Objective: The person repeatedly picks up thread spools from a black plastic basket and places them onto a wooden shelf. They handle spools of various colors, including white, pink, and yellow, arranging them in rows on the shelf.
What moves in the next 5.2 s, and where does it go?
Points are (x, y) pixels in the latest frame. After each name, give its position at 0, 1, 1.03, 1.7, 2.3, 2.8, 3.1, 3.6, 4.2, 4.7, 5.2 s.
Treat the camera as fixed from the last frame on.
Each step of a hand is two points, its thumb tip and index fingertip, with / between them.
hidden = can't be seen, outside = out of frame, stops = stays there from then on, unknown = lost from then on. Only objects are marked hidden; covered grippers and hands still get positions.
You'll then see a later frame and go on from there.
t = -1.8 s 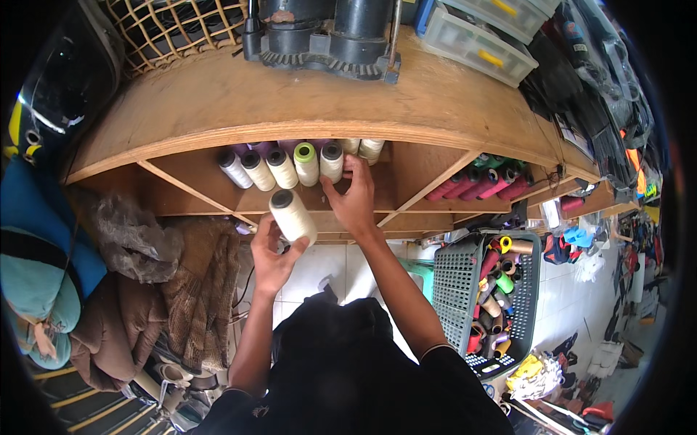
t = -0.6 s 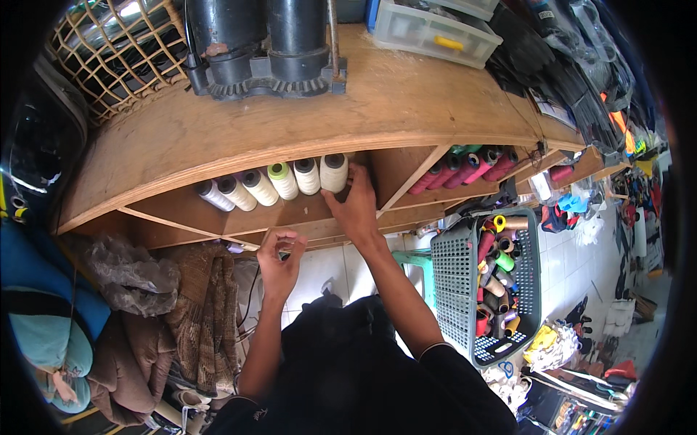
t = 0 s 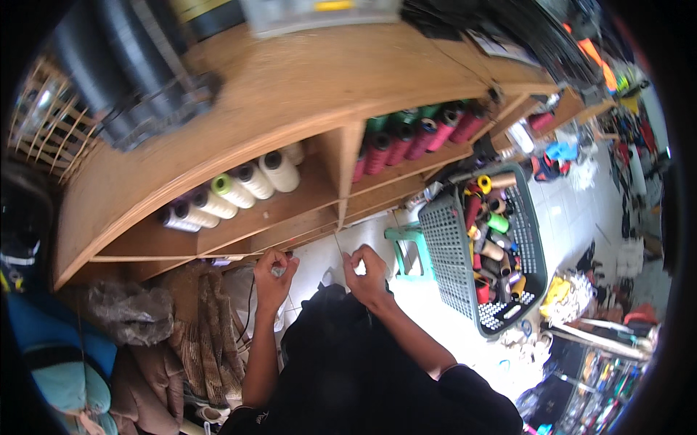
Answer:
brown thread spool: hidden (495, 203) (495, 203) (495, 203) (495, 203) (495, 203) (495, 203) (489, 197) (514, 251) stops
left hand: (296, 262)/(286, 262) (350, 262)/(346, 253) (357, 260)/(352, 251) (472, 249)/(473, 243) (416, 249)/(416, 245) (410, 250)/(412, 248) (406, 252)/(408, 249) (393, 256)/(391, 253) (392, 255)/(395, 252) (386, 256)/(389, 254) (464, 262)/(462, 245)
right hand: (345, 261)/(354, 261) (493, 266)/(511, 266) (492, 264)/(510, 265) (485, 277)/(491, 281) (485, 227)/(497, 222) (479, 262)/(485, 248) (492, 256)/(501, 244) (483, 206)/(491, 199) (509, 255)/(519, 252) (487, 279)/(509, 274) (498, 274)/(504, 270)

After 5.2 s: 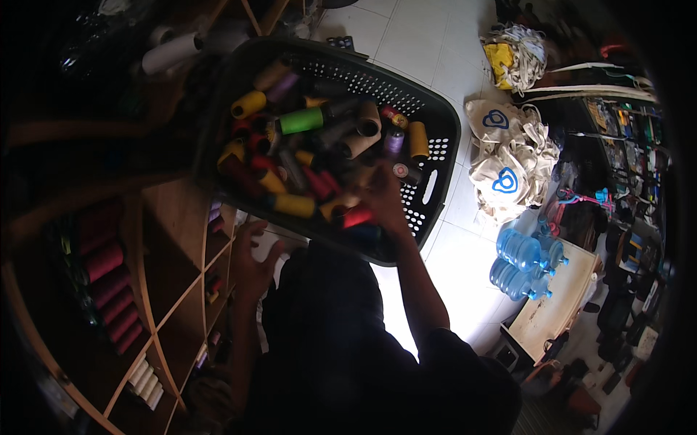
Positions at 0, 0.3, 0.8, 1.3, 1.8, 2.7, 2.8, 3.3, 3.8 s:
tan thread spool: (359, 183) (300, 201) (223, 240) (221, 243) (188, 324) (139, 357) (135, 353) (124, 347) (124, 347)
beige thread spool: (360, 142) (360, 142) (360, 142) (370, 144) (373, 170) (199, 337) (206, 332) (205, 325) (203, 321)
left hand: (281, 242)/(264, 226) (305, 226)/(287, 197) (238, 256)/(221, 237) (239, 256)/(224, 240) (222, 310)/(200, 299) (153, 337)/(143, 346) (149, 334)/(141, 344) (143, 328)/(143, 334) (160, 348)/(162, 357)
right hand: (353, 186)/(364, 166) (311, 200)/(321, 173) (372, 180)/(376, 164) (360, 142)/(363, 135) (386, 169)/(372, 155) (218, 340)/(194, 309) (224, 335)/(202, 304) stops

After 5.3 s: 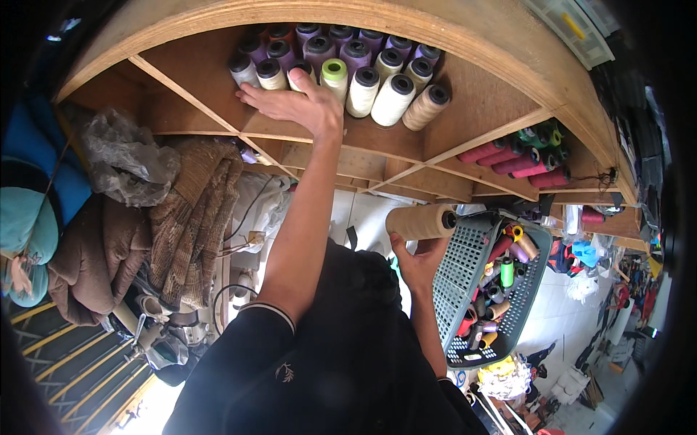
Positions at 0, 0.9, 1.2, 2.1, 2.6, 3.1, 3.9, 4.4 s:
beige thread spool: (420, 222) (268, 132) (248, 111) stops
left hand: (294, 67)/(244, 87) (218, 156)/(232, 151) (220, 139)/(226, 143) (264, 137)/(250, 138) (248, 146)/(240, 149) (313, 205)/(311, 197) (383, 246)/(378, 240) (380, 244)/(377, 240)
right hand: (393, 236)/(431, 210) (266, 151)/(286, 118) (255, 136)/(273, 103) (385, 223)/(401, 222) (397, 225)/(414, 230) (469, 313)/(473, 317) (477, 298)/(483, 299) (468, 316)/(479, 316)

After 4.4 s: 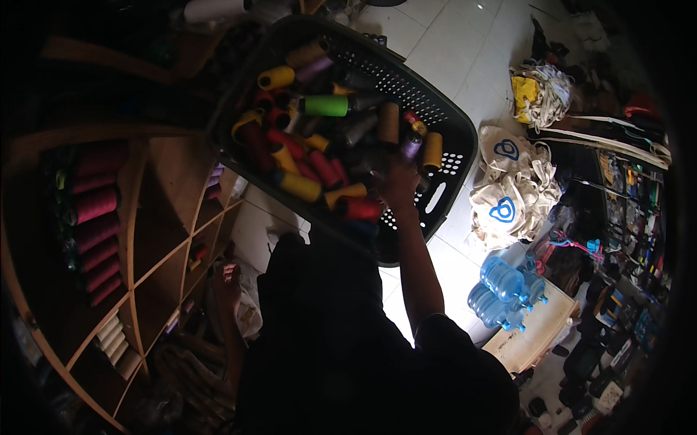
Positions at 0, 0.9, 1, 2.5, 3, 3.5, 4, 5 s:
thick light gray thread spool: hidden hidden hidden (292, 117) (213, 137) (212, 186) (212, 202) (211, 229)
left hand: (236, 268)/(234, 266) (238, 261)/(235, 258) (238, 258)/(235, 256) (270, 128)/(275, 118) (191, 152)/(218, 142) (200, 203)/(216, 189) (199, 221)/(215, 206) (215, 253)/(209, 230)
right hand: (375, 177)/(387, 157) (382, 182)/(381, 158) (381, 182)/(380, 158) (282, 193)/(299, 134) (409, 178)/(418, 167) (374, 195)/(382, 192) (376, 198)/(383, 197) (427, 203)/(462, 180)

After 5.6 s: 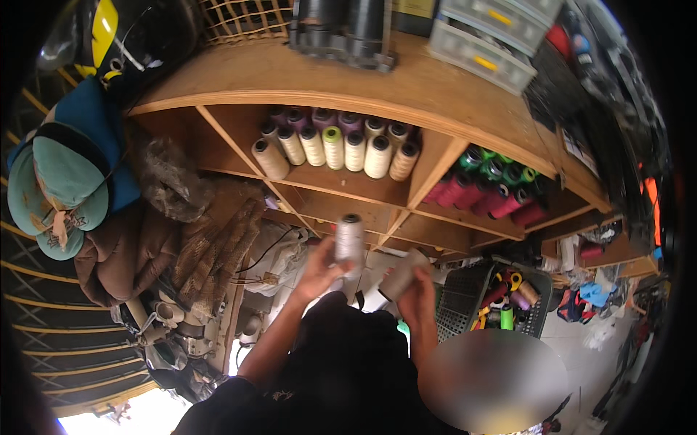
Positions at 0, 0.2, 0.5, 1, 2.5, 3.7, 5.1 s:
thick light gray thread spool: (348, 245) (291, 225) (267, 214) (268, 205) (325, 166) stops
gray thread spool: (402, 275) (354, 221) (309, 167) (299, 163) stops
left hand: (354, 267)/(350, 242) (301, 244)/(293, 229) (279, 230)/(271, 218) (279, 223)/(269, 207) (306, 206)/(300, 202) (320, 264)/(316, 265) (381, 289)/(378, 285)
right hand: (417, 270)/(417, 251) (345, 230)/(366, 200) (305, 180)/(320, 159) (298, 178)/(318, 157) (319, 184)/(346, 168) (456, 378)/(465, 380) (460, 364)/(469, 374)

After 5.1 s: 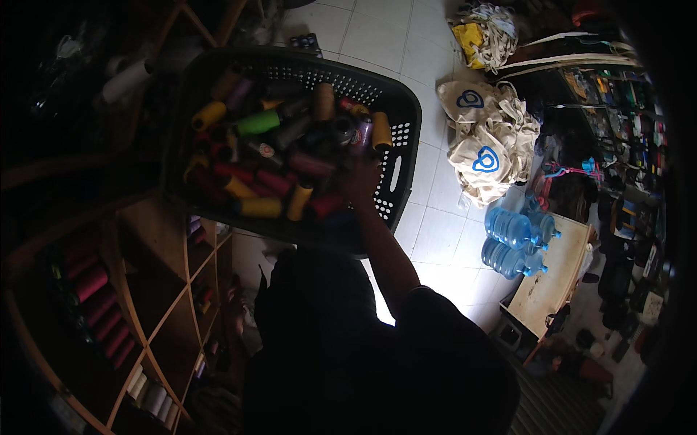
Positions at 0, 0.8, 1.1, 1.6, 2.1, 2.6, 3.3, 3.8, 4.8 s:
greenish gray thread spool: hidden hidden (366, 174) (167, 328) (153, 386) (149, 385) (150, 392) stops
gray thread spool: hidden hidden hidden (189, 294) (189, 385) (189, 390) (165, 370) (148, 351) (146, 373)
left hand: (239, 293)/(238, 289) (227, 284)/(226, 279) (224, 268)/(221, 261) (195, 307)/(183, 280) (186, 397)/(181, 392) (187, 402)/(183, 399) (173, 386)/(158, 390) (187, 387)/(184, 390) (228, 325)/(225, 323)
right hand: (337, 173)/(356, 153) (343, 167)/(356, 153) (369, 181)/(385, 165) (206, 313)/(184, 271) (181, 381)/(163, 368) (162, 372)/(146, 366) (176, 382)/(155, 373) (159, 367)/(140, 359) (333, 207)/(342, 200)

